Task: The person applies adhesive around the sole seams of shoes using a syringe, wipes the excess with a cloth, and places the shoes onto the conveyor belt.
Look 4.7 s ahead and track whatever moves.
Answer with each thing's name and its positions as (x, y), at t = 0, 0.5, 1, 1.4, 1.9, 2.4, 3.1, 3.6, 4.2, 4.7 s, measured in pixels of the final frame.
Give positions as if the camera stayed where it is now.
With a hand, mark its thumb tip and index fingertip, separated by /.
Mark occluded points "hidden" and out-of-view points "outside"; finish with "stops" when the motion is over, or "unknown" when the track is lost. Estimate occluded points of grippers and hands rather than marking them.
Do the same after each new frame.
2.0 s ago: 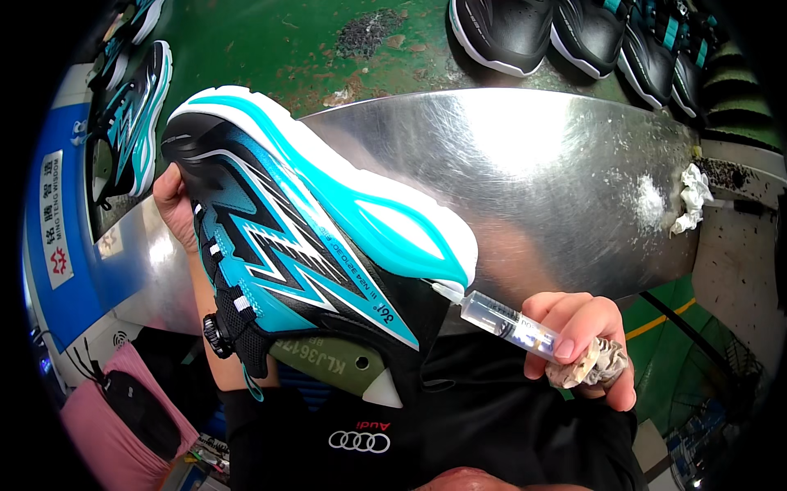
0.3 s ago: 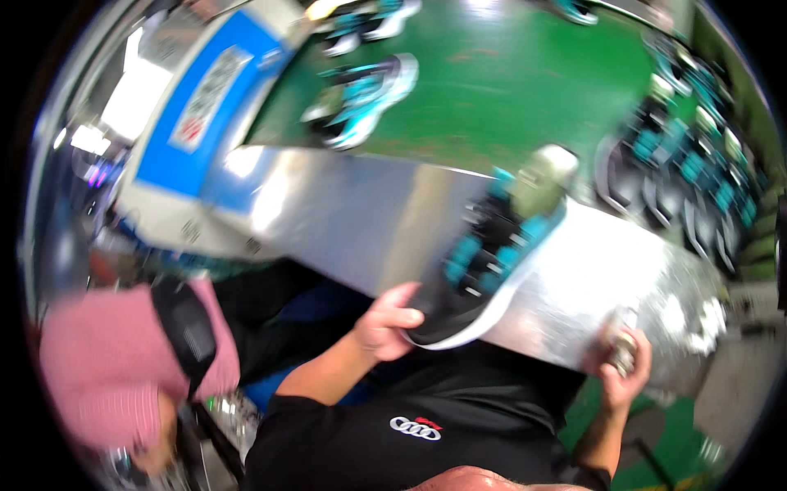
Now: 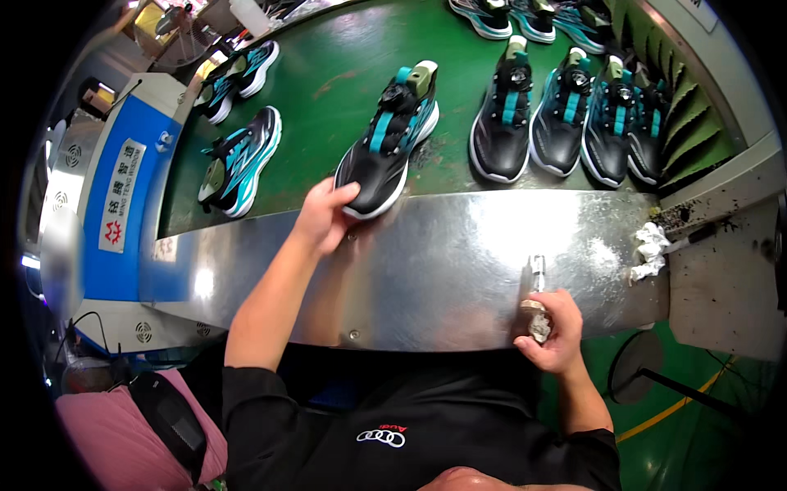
clear syringe with cloth wad: (537, 298) (545, 299) (538, 296) (551, 291) (578, 294) (607, 310) (553, 323) (411, 319) (383, 315) (434, 303)
black and teal sneaker: (387, 141) (448, 123) stops
black and teal sneaker: (241, 162) (241, 162) (235, 165) (219, 211) (286, 262) (355, 241) (288, 279) (240, 309) (234, 310) (222, 276)
left hand: (353, 187)/(367, 177) (396, 170)/(393, 177) (197, 203)/(209, 207) (253, 175)/(265, 189) (374, 292)/(386, 300) (299, 168)/(307, 182) (304, 242)/(330, 179) (328, 305)/(319, 219) (323, 311)/(313, 222) (301, 279)/(311, 199)
right hand: (513, 340)/(532, 300) (517, 345)/(537, 305) (511, 344)/(533, 300) (533, 327)/(549, 286) (565, 330)/(582, 285) (599, 343)/(609, 304) (597, 435)/(564, 317) (600, 469)/(419, 341) outside/(389, 333) (542, 439)/(442, 318)

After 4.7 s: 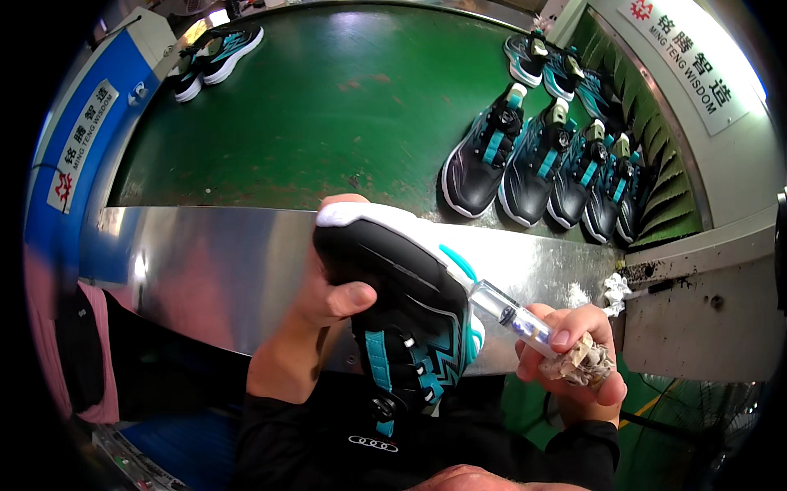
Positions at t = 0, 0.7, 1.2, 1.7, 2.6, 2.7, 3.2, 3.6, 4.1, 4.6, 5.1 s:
clear syringe with cloth wad: (535, 330) (510, 335) (500, 368) (501, 376) (472, 359) (471, 359) (464, 372) (468, 386) (518, 434) (560, 441) (551, 431)
black and teal sneaker: (401, 307) (434, 260) (424, 267) (427, 275) (326, 310) (324, 310) (347, 331) (377, 328) (416, 335) (472, 335) (509, 328)
left hand: (372, 298)/(373, 204) (316, 225)/(351, 185) (301, 187)/(345, 178) (318, 177)/(359, 176) (210, 294)/(226, 279) (210, 303)/(224, 286) (275, 409)/(282, 372) (336, 435)/(347, 385) (394, 429)/(424, 397) (468, 390)/(488, 370) (492, 369)/(510, 357)
right hand: (623, 412)/(546, 341) (575, 397)/(518, 339) (552, 429)/(510, 381) (547, 433)/(511, 387) (486, 421)/(480, 371) (484, 421)/(479, 370) (475, 438)/(469, 385) (482, 451)/(472, 398) outside/(524, 449) outside/(561, 460) (533, 488)/(545, 452)

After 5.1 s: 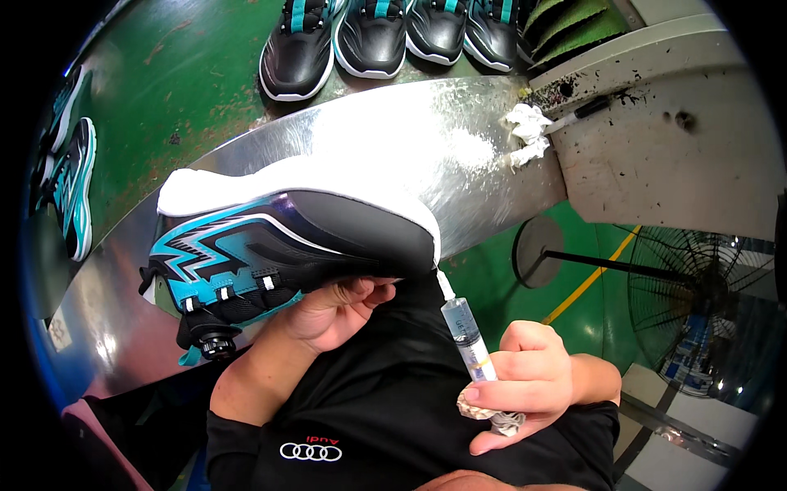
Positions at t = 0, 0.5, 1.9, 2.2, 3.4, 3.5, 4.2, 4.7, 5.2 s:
clear syringe with cloth wad: (475, 356) (453, 345) (410, 200) (409, 198) (415, 200) (413, 201) (470, 203) (491, 217) (420, 227)
black and teal sneaker: (285, 245) (270, 227) (213, 94) (256, 38) (262, 41) stops
black and teal sneaker: (73, 188) (73, 188) (73, 188) (73, 188) (79, 179) (79, 188) (199, 230) (201, 208) (115, 298)
left hand: (351, 290)/(368, 265) (335, 278)/(384, 240) (180, 169)/(194, 151) (233, 84)/(240, 88) (53, 237)/(60, 239) (50, 222)/(59, 228) (104, 247)/(109, 245) (130, 151)/(128, 143) (128, 264)/(137, 158)
right hand: (474, 441)/(469, 393) (440, 402)/(442, 381) (392, 251)/(401, 207) (389, 253)/(397, 209) (391, 254)/(407, 207) (390, 254)/(406, 207) (447, 253)/(463, 202) (481, 264)/(485, 209) (588, 357)/(451, 222)

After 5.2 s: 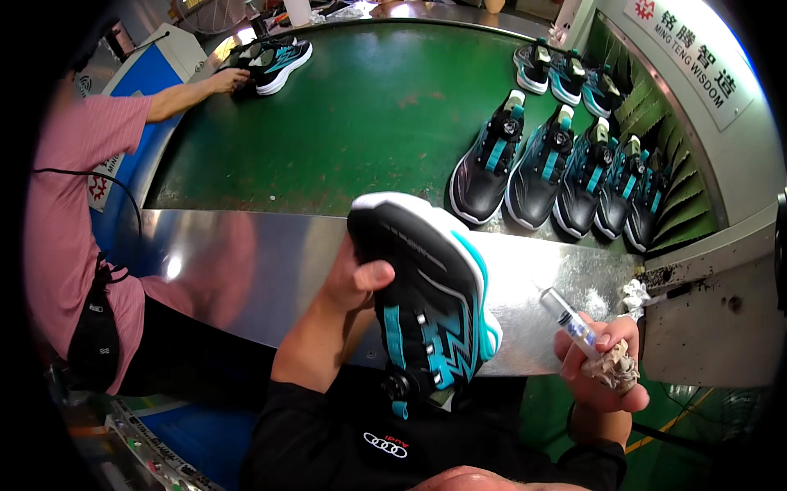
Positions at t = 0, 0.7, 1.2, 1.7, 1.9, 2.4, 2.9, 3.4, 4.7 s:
clear syringe with cloth wad: (585, 338) (521, 334) (514, 331) (525, 325) (522, 323) (510, 343) (508, 380) (508, 378) (477, 368)
black and teal sneaker: (424, 295) (369, 325) (360, 308) (392, 273) (416, 257) (430, 261) (420, 278) (413, 288) (391, 327)
left hand: (389, 272)/(407, 203) (408, 338)/(402, 244) (395, 328)/(394, 236) (374, 282)/(381, 202) (364, 262)/(387, 204) (333, 217)/(379, 194) (329, 194)/(371, 190) (333, 192)/(366, 193) (336, 426)/(346, 381)
right hand: (634, 411)/(597, 339) (653, 410)/(553, 351) (634, 425)/(534, 348) (604, 408)/(535, 339) (592, 399)/(532, 336) (566, 403)/(515, 355) (555, 436)/(514, 391) (540, 432)/(513, 388) (482, 434)/(481, 386)

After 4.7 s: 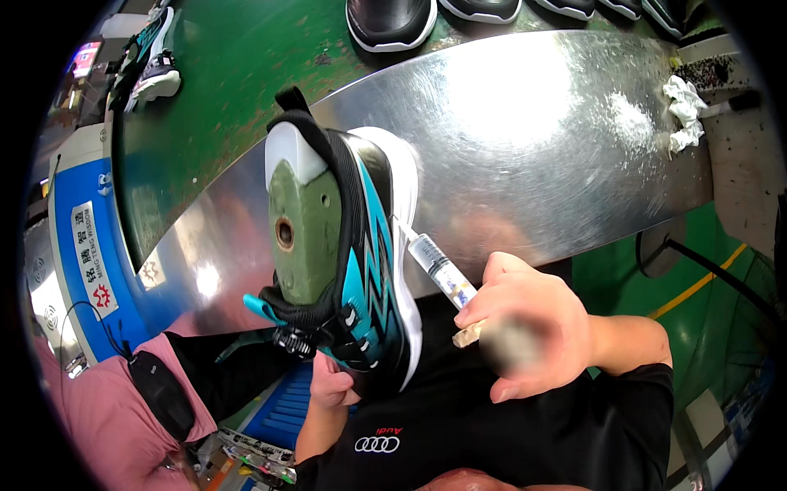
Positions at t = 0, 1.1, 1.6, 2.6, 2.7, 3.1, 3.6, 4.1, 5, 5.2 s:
clear syringe with cloth wad: (456, 288) (619, 392) (607, 370) (582, 344) (582, 343) (586, 343) (604, 196) (573, 164) (592, 186) (593, 182)
black and teal sneaker: (341, 252) (411, 243) (428, 219) (394, 197) (395, 195) (390, 191) (327, 248) outside outside outside
black and pink sneaker: (156, 81) (156, 81) (156, 81) (156, 81) (156, 81) (156, 81) (156, 81) (156, 81) (162, 61) (166, 63)
left hand: (347, 382)/(348, 317) (493, 308)/(517, 277) (511, 272)/(530, 246) (498, 260)/(554, 225) (499, 257)/(554, 223) (501, 259)/(551, 220) (322, 368)/(339, 300) (294, 44)/(313, 40) (188, 57)/(162, 79) (159, 97)/(159, 94)
right hand: (486, 391)/(463, 325) outside/(606, 437) (565, 448)/(584, 413) (549, 381)/(554, 381) (548, 380)/(554, 379) (551, 385)/(564, 382) (567, 253)/(595, 208) (547, 220)/(566, 174) (558, 260)/(582, 203) (562, 257)/(584, 197)

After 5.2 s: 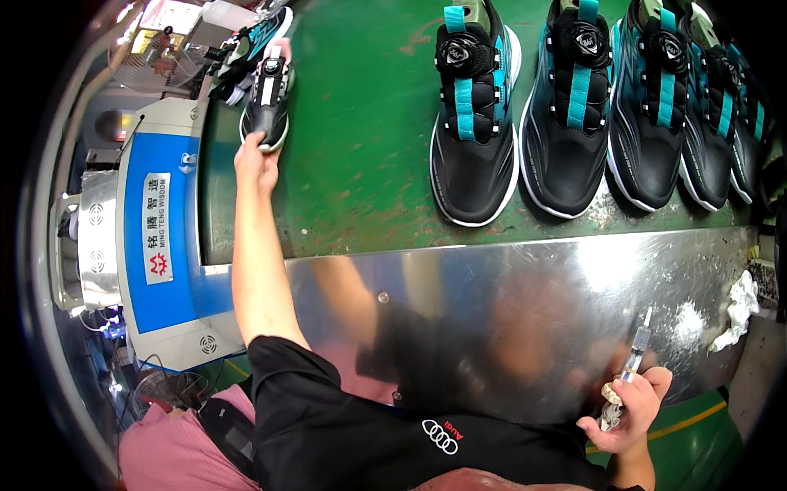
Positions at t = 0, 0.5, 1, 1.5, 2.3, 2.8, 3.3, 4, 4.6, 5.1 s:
black and pink sneaker: (268, 98) (317, 458) outside (384, 392) (418, 367) (423, 135) (443, 131) (435, 131) stops
black and teal sneaker: hidden hidden hidden (240, 201) (240, 201) (240, 201) (240, 201) (240, 201) (246, 182) (256, 234)
left hand: (258, 133)/(259, 127) (248, 317)/(244, 271) (289, 407)/(272, 333) (267, 331)/(281, 288) (336, 396)/(364, 366) (356, 161)/(367, 153) (386, 170)/(394, 165) (286, 202)/(294, 210) (217, 231)/(230, 234) (209, 253)/(220, 272)
right hand: (577, 422)/(615, 385) (579, 403)/(614, 371) stops

